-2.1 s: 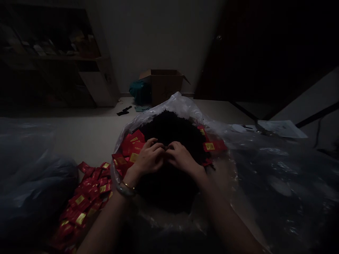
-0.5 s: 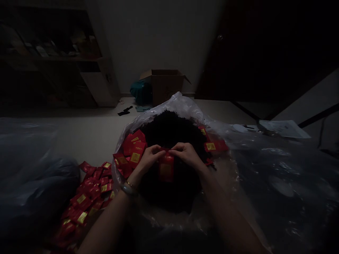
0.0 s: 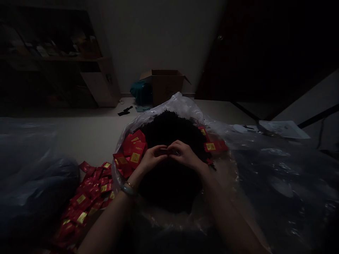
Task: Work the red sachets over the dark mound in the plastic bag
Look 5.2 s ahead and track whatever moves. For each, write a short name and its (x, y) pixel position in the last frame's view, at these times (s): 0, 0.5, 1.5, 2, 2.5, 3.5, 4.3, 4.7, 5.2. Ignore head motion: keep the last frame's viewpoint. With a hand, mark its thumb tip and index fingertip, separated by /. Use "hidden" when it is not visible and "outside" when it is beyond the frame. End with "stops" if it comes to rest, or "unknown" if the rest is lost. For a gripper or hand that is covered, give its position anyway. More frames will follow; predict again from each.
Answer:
red sachet with gold label: (167, 153) (165, 157) (166, 153) (165, 169) (163, 168) (162, 160) (164, 166) stops
black corded handheld heat sealer: hidden hidden hidden hidden hidden (181, 145) (171, 154) (170, 152) (173, 151)
left hand: (168, 156)/(168, 147) (162, 160)/(161, 160) (163, 158)/(163, 155) (166, 154)/(164, 153) (173, 163)/(170, 159) (171, 156)/(166, 152) (176, 163)/(172, 160) stops
right hand: (170, 154)/(167, 152) (168, 162)/(168, 158) (169, 156)/(166, 152) (168, 154)/(168, 154) (169, 151)/(168, 153) (176, 152)/(175, 144) (170, 160)/(168, 151) stops

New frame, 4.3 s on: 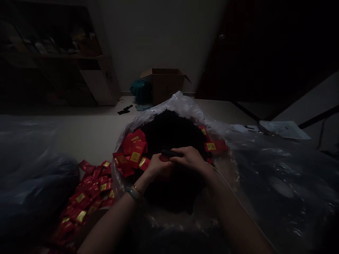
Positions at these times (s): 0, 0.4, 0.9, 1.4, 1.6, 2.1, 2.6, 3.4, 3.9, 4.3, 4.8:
red sachet with gold label: (165, 165) (165, 166) (165, 164) (167, 166) (168, 168) (170, 171) (166, 165) (171, 168) (173, 151) (126, 136) hidden
black corded handheld heat sealer: (172, 153) (171, 152) (174, 151) (173, 151) (169, 151) (169, 150) (177, 147) (179, 151) (181, 155) stops
left hand: (176, 163)/(172, 159) (176, 164)/(172, 159) (176, 162)/(172, 159) (177, 163)/(174, 160) (178, 165)/(176, 159) (175, 159)/(173, 157) (170, 153)/(168, 151) (170, 150)/(170, 156) (157, 147)/(159, 143) (144, 151)/(141, 141) (168, 153)/(168, 143)
right hand: (171, 159)/(169, 151) (171, 157)/(169, 151) (171, 157)/(169, 150) (171, 155)/(168, 152) (170, 155)/(170, 155) (171, 154)/(172, 155) (174, 148)/(176, 144) (171, 151)/(170, 153) (181, 141)/(181, 142) (179, 137)/(181, 128) (168, 150)/(163, 140)

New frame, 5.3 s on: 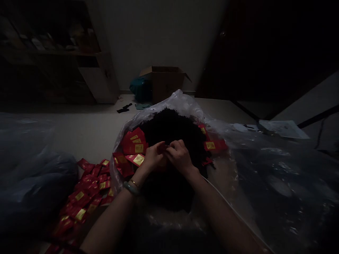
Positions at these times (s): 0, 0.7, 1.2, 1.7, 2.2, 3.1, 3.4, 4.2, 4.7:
red sachet with gold label: (163, 154) (167, 149) (169, 152) (169, 153) (168, 154) (156, 146) (158, 146) (159, 147) (161, 147)
left hand: (164, 154)/(166, 142) (165, 148)/(164, 155) (165, 150)/(167, 151) (168, 161)/(170, 145) (167, 161)/(167, 151) (159, 151)/(155, 138) (161, 152)/(157, 139) (161, 153)/(158, 140) (161, 155)/(159, 141)
right hand: (165, 150)/(165, 152) (170, 153)/(166, 153) (166, 155)/(171, 162) (168, 145)/(165, 155) (170, 143)/(173, 160) (175, 181)/(171, 153) (173, 190)/(164, 156) (172, 170)/(163, 161) (177, 155)/(171, 148)

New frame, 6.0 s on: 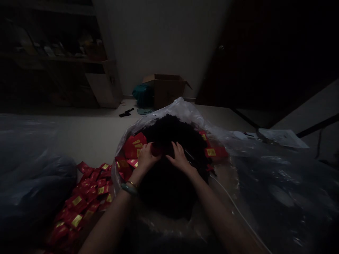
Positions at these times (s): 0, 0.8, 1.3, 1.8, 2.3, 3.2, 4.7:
red sachet with gold label: (156, 150) (162, 151) (161, 151) (163, 153) (161, 150) (165, 156) (170, 151)
left hand: (160, 154)/(155, 145) (164, 157)/(160, 145) (164, 156)/(160, 145) (166, 157)/(162, 146) (169, 157)/(161, 144) (163, 158)/(162, 156) (164, 151)/(167, 147)
right hand: (167, 156)/(171, 142) (172, 146)/(170, 136) (173, 147)/(170, 141) (167, 147)/(165, 143) (167, 156)/(162, 149) (170, 157)/(169, 157) (176, 144)/(174, 140)

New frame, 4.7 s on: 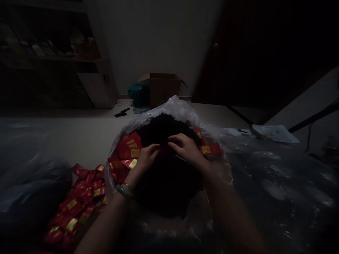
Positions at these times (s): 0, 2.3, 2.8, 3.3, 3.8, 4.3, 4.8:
red sachet with gold label: (164, 151) (160, 154) (160, 154) (159, 154) (162, 161) (164, 162) (161, 165)
black corded handheld heat sealer: (183, 157) (183, 157) (183, 157) (182, 156) (182, 156) (181, 155) (181, 145)
left hand: (158, 151)/(161, 147) (168, 154)/(165, 150) (169, 154)/(165, 150) (168, 155)/(165, 150) (165, 149)/(166, 153) (170, 156)/(167, 153) (169, 160)/(166, 155)

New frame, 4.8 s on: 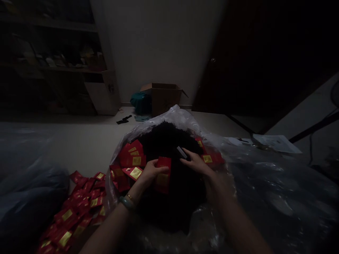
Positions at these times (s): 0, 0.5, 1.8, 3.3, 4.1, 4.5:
red sachet with gold label: (163, 174) (166, 180) (164, 179) (162, 177) (174, 155) (106, 170)
black corded handheld heat sealer: (183, 154) (172, 164) (169, 162) (179, 158) (177, 170) hidden
left hand: (171, 169)/(168, 163) (175, 174)/(172, 169) (173, 173)/(170, 170) (165, 162)/(164, 161) (151, 163)/(154, 159) (141, 162)/(143, 153)
right hand: (180, 159)/(179, 150) (173, 170)/(166, 162) (172, 167)/(167, 161) (177, 162)/(179, 158) (181, 148)/(181, 150) (172, 151)/(168, 151)

